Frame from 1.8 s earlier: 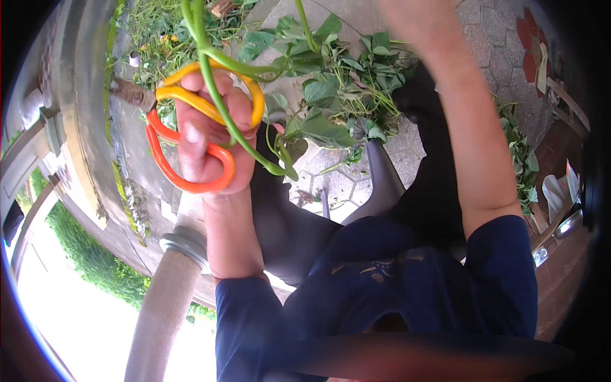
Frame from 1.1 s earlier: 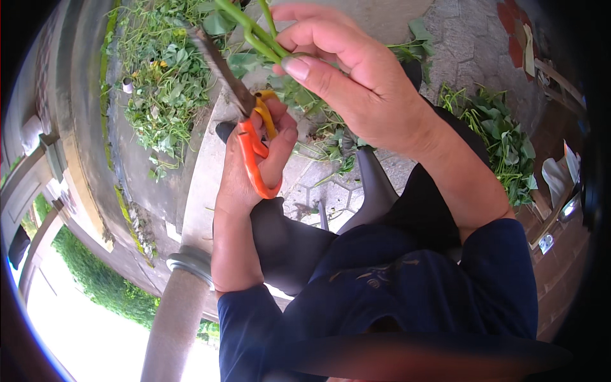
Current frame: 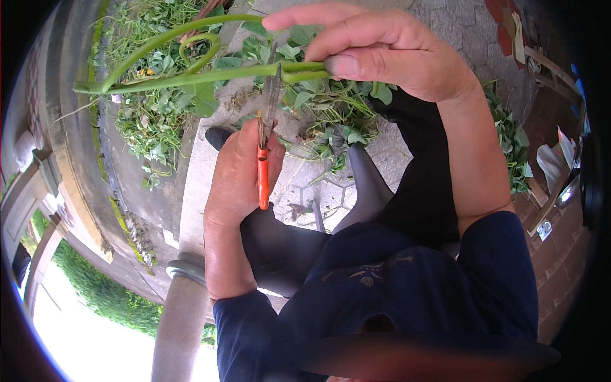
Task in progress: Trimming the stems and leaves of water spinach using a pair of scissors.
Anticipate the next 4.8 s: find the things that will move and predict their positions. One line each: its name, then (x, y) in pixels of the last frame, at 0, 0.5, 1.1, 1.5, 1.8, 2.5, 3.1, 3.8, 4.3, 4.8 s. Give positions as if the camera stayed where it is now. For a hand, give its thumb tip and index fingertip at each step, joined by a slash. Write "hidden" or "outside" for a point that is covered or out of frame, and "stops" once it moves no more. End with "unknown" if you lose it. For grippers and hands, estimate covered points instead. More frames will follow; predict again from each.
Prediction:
scissors with orange and yellow handles: (264, 148) (264, 153) (246, 144) (144, 162) (150, 127) (251, 77) (293, 86) (237, 98) (219, 124) (226, 149)
leafy green vine with long thick stem: (291, 71) (283, 80) (251, 84) (272, 81) (262, 113) (337, 63) (362, 101) (367, 103) (449, 74) (542, 197)
left hand: (279, 153)/(272, 128) (293, 165)/(283, 135) (270, 151)/(259, 134) (128, 159)/(135, 148) (172, 112)/(180, 92) (286, 103)/(295, 79) (321, 122)/(325, 99) (246, 104)/(242, 102) (228, 135)/(220, 125) (239, 159)/(224, 153)
right hand: (329, 46)/(293, 40) (340, 71)/(304, 70) (302, 75)/(275, 70) (253, 1)/(231, 11) outside outside outside unknown

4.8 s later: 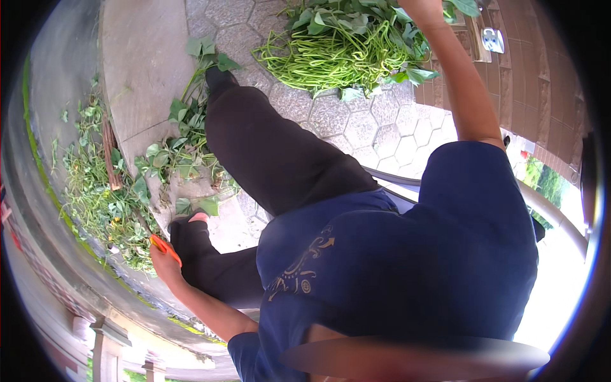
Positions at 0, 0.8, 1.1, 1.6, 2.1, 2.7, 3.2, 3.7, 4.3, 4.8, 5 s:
scissors with orange and yellow handles: (158, 241) (176, 239) (181, 245) (193, 233) (189, 239) (194, 224) (202, 222) (175, 213) (182, 227) (189, 224) (191, 224)
branched green stem with leaves: hidden hidden hidden hidden hidden (378, 31) (372, 3) (357, 7) (397, 44) (387, 43) (362, 40)
left hand: (167, 241)/(160, 244) (187, 242)/(177, 242) (193, 248)/(180, 247) (208, 238)/(196, 237) (203, 241)/(194, 245) (207, 231)/(197, 229) (219, 226)/(207, 223) (195, 211)/(185, 207) (202, 220)/(189, 217) (208, 222)/(196, 218) (212, 223)/(200, 220)
right hand: outside (392, 57)/(387, 42) (411, 69)/(416, 50) (375, 64)/(378, 42) (344, 50)/(341, 34) (378, 24)/(379, 21) (431, 9)/(434, 5) (413, 20)/(397, 14) (442, 51)/(404, 53) outside (390, 28)/(389, 21)

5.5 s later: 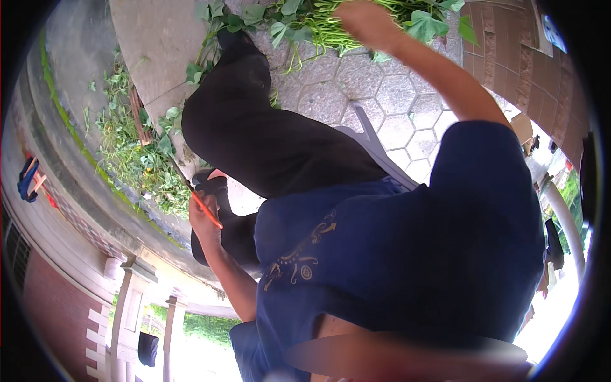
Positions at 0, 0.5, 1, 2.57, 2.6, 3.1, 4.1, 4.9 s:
scissors with orange and yellow handles: (196, 197) (205, 218) (208, 180) (214, 170) (214, 163) (217, 86) (166, 158) (115, 202)
thin curved leafy vine: (291, 33) (298, 41) outside (163, 130) (162, 127) (147, 86) (154, 106) (156, 132)
bunch of wilted stems and leaves: hidden hidden hidden (212, 139) (212, 139) (197, 120) (176, 157) (121, 197)
left hand: (211, 197)/(204, 192) (220, 218)/(213, 216) (221, 183)/(216, 180) (229, 163)/(229, 164) (228, 160)/(228, 161) (222, 97)/(211, 94) (179, 162)/(180, 158) (123, 214)/(123, 187)
right hand: (345, 22)/(333, 14) (325, 59)/(321, 55) (323, 12)/(317, 10) (92, 131)/(94, 126) (94, 136)/(96, 132) (104, 57)/(106, 55) (101, 92)/(105, 92) (117, 126)/(135, 129)

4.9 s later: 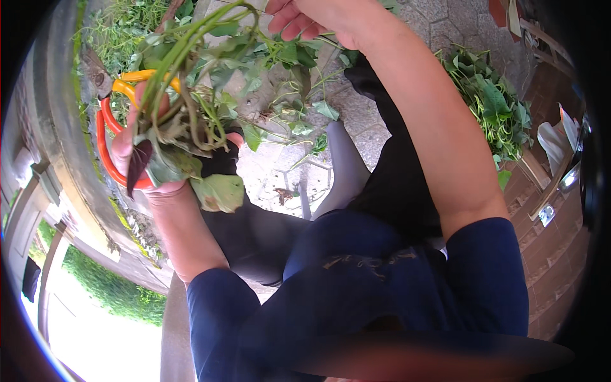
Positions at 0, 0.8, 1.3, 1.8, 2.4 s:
scissors with orange and yellow handles: (115, 99) (145, 90) (99, 124) (107, 116) (103, 126)
thin curved leafy vine: (296, 53) (276, 2) (219, 31) (194, 40) (199, 64)
left hand: (119, 136)/(151, 79) (189, 93)/(190, 80) (139, 111)/(150, 75) (150, 104)/(158, 77) (135, 108)/(153, 88)
right hand: outside/(274, 14) outside (256, 17)/(226, 6) (203, 8)/(202, 26) (180, 6)/(193, 43)

